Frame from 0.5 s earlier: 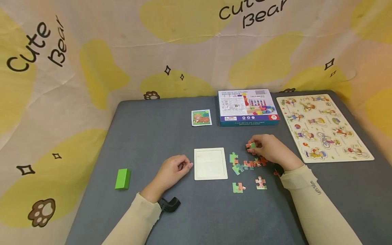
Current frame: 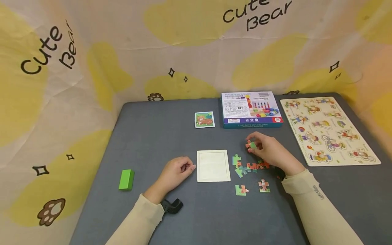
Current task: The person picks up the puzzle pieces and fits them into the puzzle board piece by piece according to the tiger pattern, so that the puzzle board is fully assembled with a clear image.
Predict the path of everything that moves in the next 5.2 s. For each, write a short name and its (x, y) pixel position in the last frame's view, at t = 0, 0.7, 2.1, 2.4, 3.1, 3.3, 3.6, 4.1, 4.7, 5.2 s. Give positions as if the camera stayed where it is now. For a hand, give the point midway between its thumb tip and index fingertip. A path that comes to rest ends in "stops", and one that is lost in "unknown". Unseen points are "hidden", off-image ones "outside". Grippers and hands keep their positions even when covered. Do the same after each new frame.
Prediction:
orange and green edge puzzle piece: (251, 145) (241, 151) (213, 174) (213, 175) (211, 175) (211, 175) (215, 175) stops
tiger face corner puzzle piece: (277, 160) (277, 160) (277, 160) (277, 160) (277, 160) (277, 160) (277, 160) (275, 159) (273, 151) (251, 146)
right hand: (246, 146) (234, 154) (212, 174) (212, 176) (211, 186) (211, 190) (235, 174) (276, 161) (270, 154) (246, 149)

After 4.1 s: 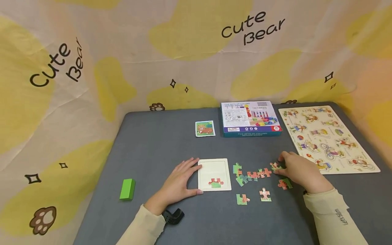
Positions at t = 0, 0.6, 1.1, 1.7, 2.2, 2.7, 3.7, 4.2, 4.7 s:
tiger face corner puzzle piece: (276, 167) (272, 158) (251, 153) (226, 160) (210, 178) (207, 186) (205, 182) stops
right hand: (276, 168) (270, 161) (246, 156) (222, 162) (208, 176) (204, 185) (202, 180) (205, 187) (207, 193)

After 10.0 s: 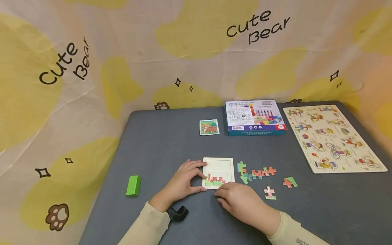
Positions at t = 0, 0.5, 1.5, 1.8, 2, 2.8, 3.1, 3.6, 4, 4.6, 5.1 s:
green edge puzzle piece with orange tab: (242, 167) (241, 167) (241, 161) (226, 163) (219, 166) (217, 163) stops
light green and orange corner puzzle piece: hidden (243, 196) (243, 196) (243, 196) (243, 196) (243, 196) (243, 196) (243, 196) (243, 195) (238, 194) (227, 169)
right hand: (216, 197) (238, 168) (237, 163) (226, 163) (220, 164) (218, 174) (217, 174) (222, 176) (243, 194) (237, 194) (223, 169)

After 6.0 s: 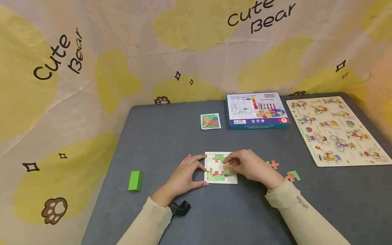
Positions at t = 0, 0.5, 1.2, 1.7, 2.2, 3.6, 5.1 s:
light green and orange corner puzzle piece: (228, 169) (224, 156) (214, 153) (211, 157) stops
left hand: (204, 178) (204, 178) (203, 179) (203, 178) (204, 178) (208, 171) unknown
right hand: (225, 168) (217, 156) (209, 154) (207, 155) (213, 167) (212, 168) (259, 172)

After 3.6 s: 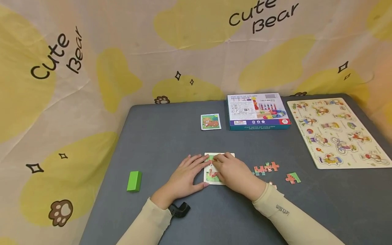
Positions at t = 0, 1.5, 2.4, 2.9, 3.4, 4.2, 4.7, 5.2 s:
orange and teal puzzle piece: hidden (260, 170) (240, 156) (232, 157) (227, 163) (226, 166) stops
right hand: (212, 169) (259, 174) (236, 155) (226, 157) (225, 163) (227, 169) (227, 169) (248, 168)

